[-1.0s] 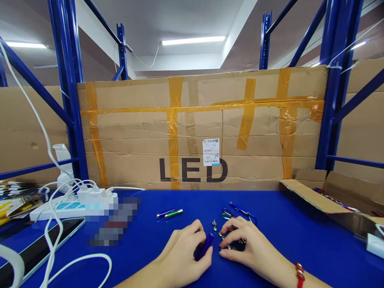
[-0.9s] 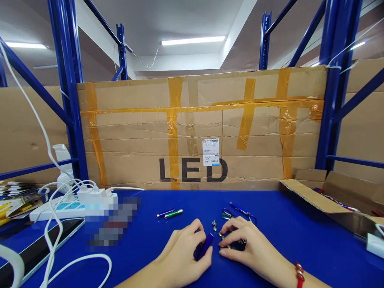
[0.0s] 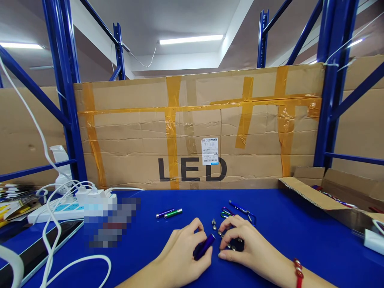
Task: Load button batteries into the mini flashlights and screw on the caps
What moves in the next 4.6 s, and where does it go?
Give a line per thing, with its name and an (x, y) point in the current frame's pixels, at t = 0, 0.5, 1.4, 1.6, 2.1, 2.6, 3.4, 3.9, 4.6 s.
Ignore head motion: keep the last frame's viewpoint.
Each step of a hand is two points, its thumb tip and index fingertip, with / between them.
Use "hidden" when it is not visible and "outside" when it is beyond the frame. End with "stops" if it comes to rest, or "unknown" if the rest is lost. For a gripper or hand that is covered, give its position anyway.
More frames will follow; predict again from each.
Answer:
right hand: (218, 255)/(220, 254) (219, 253)/(220, 252) (221, 249)/(221, 251) (219, 250)/(222, 248) (219, 256)/(219, 250) (220, 252)/(222, 251) stops

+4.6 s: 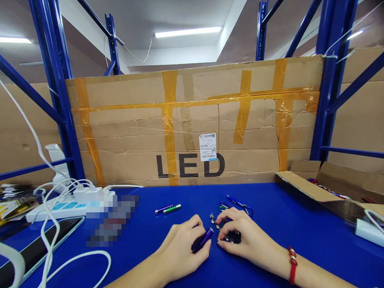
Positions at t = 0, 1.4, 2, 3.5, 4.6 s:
purple mini flashlight body: (203, 239) (203, 239) (204, 240) (201, 231) (200, 226)
left hand: (207, 240)/(204, 245) (209, 241)/(207, 243) (210, 244)/(209, 243) (206, 231)/(206, 235) (204, 226)/(205, 231)
right hand: (219, 242)/(220, 245) (218, 232)/(216, 236) (217, 239)/(215, 238) (220, 241)/(213, 227) (221, 238)/(216, 236)

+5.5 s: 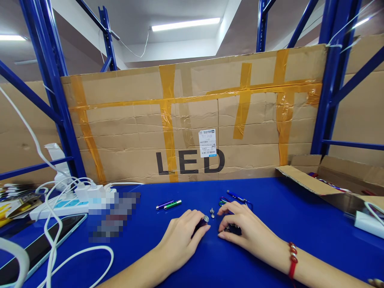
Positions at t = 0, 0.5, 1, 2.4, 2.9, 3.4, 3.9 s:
purple mini flashlight body: (201, 223) (201, 223) (202, 227) (207, 233) (207, 232) (206, 232) (199, 220)
silver button battery: hidden (221, 235) (216, 226) (214, 233) (213, 230) (213, 231) hidden
left hand: (207, 225)/(204, 229) (208, 225)/(204, 229) (208, 228)/(205, 232) (213, 235)/(211, 238) (211, 235)/(209, 237) (211, 234)/(209, 236) (203, 220)/(203, 222)
right hand: (219, 234)/(221, 235) (219, 239)/(224, 237) (219, 225)/(218, 227) (219, 234)/(215, 235) (219, 230)/(213, 231) (220, 233)/(213, 235) (222, 226)/(214, 221)

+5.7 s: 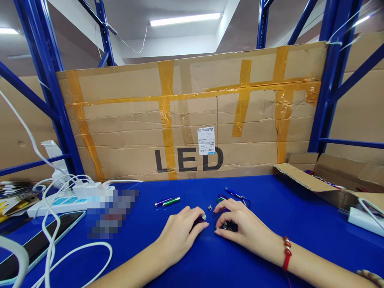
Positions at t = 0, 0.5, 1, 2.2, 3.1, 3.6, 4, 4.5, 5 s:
purple mini flashlight body: (199, 219) (205, 228) (204, 225) (203, 226) (201, 228) (202, 231) stops
silver button battery: (217, 230) (212, 222) (210, 225) hidden hidden hidden hidden hidden hidden
left hand: (204, 221)/(204, 222) (211, 231)/(207, 232) (208, 226)/(204, 230) (207, 228)/(206, 229) (207, 232)/(206, 229) stops
right hand: (216, 230)/(218, 231) (217, 224)/(212, 223) (215, 226)/(211, 228) (214, 228)/(204, 215) (215, 229)/(202, 216) (215, 228)/(203, 222) stops

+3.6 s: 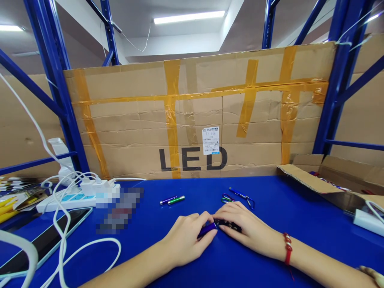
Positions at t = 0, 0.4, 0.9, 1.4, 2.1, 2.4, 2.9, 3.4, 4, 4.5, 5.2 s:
left hand: (213, 232)/(211, 228) (213, 232)/(212, 228) (214, 233)/(212, 229) (213, 232)/(212, 228) (214, 234)/(214, 228) (213, 235)/(213, 230) (213, 235)/(213, 230) (213, 234)/(213, 228) (214, 233)/(214, 228) (215, 226)/(215, 222) (219, 233)/(221, 233)
right hand: (221, 226)/(209, 221) (221, 226)/(209, 222) (222, 227)/(209, 221) (221, 227)/(209, 222) (218, 231)/(215, 231) (218, 232)/(216, 232) (219, 232)/(216, 232) (219, 232)/(216, 232) (219, 234)/(216, 235) (224, 217)/(220, 218) (221, 231)/(223, 234)

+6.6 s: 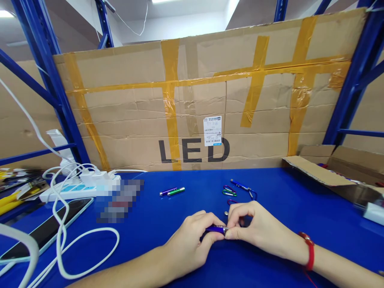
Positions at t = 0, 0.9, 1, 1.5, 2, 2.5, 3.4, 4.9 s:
purple mini flashlight body: (215, 229) (211, 218) (210, 217) (211, 221) (214, 227) (215, 230) (214, 226) (217, 232)
silver flashlight end cap: (225, 231) (220, 218) (220, 216) (222, 220) (224, 226) (225, 231) (224, 227) (226, 233)
left hand: (221, 232)/(226, 234) (216, 219)/(223, 219) (216, 218)/(222, 219) (217, 221)/(221, 224) (219, 230)/(220, 232) (221, 233)/(223, 233) (218, 228)/(221, 227) (223, 238)/(232, 230)
right hand: (221, 236)/(230, 238) (218, 220)/(223, 222) (219, 219)/(222, 217) (223, 220)/(224, 221) (221, 223)/(225, 228) (224, 231)/(227, 233) (221, 233)/(228, 233) (223, 242)/(233, 242)

